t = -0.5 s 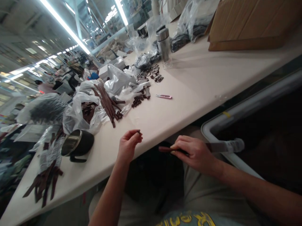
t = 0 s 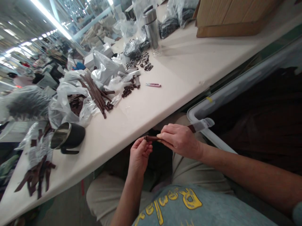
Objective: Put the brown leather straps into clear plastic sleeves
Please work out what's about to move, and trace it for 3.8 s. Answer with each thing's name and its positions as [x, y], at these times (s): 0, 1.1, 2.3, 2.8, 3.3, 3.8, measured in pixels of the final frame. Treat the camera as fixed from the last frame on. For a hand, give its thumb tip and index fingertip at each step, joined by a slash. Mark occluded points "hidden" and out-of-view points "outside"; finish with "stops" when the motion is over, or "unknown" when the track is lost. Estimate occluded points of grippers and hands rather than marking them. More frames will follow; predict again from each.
brown leather strap with clear plastic sleeve: [182, 132] [179, 136] [175, 137] [172, 139] [170, 141] [167, 145]
small brown leather loop: [145, 138] [151, 158] [150, 147] [142, 149] [141, 148] [137, 154]
left hand: [146, 140]/[146, 139] [152, 162]/[152, 160] [149, 149]/[148, 144] [141, 151]/[140, 146] [148, 148]/[146, 144] [153, 151]/[151, 145]
right hand: [158, 139]/[160, 140] [159, 153]/[162, 155] [157, 148]/[155, 143] [157, 146]/[158, 145] [157, 150]/[156, 140] [156, 146]/[159, 146]

